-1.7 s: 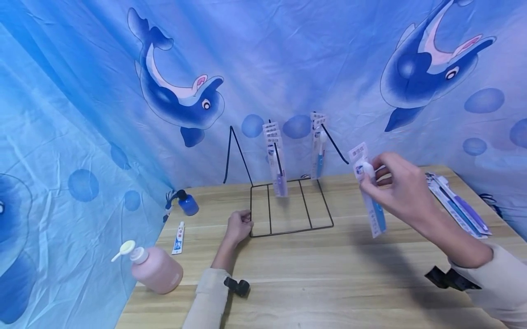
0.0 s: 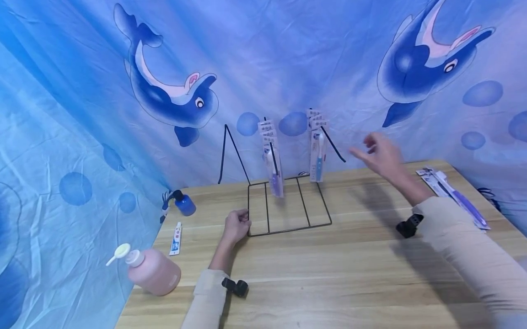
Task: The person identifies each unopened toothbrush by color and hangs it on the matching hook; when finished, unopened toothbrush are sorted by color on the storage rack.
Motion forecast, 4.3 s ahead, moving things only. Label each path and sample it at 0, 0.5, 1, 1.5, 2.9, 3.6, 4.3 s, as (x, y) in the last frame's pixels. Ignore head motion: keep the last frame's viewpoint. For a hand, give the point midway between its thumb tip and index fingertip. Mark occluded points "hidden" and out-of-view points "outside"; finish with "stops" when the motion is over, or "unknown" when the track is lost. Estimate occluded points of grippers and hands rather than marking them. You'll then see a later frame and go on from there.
packaged blue toothbrush: (440, 191) (440, 191) (443, 196) (425, 182) (356, 190) (322, 164) (322, 162)
right hand: (355, 147) (429, 156) (435, 183) (434, 183) (354, 177) (323, 147) (376, 148)

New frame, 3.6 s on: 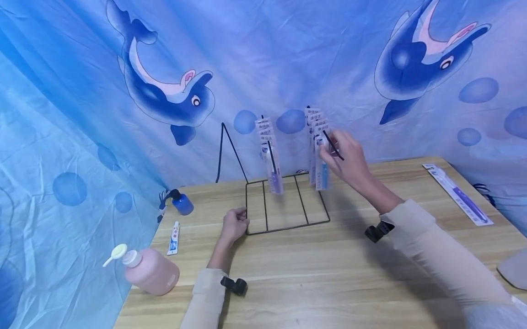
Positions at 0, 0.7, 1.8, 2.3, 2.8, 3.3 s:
packaged purple toothbrush: (459, 194) (459, 194) (433, 175) (423, 148) (350, 181) hidden
right hand: (322, 146) (375, 146) (442, 179) (423, 127) (348, 161) unknown

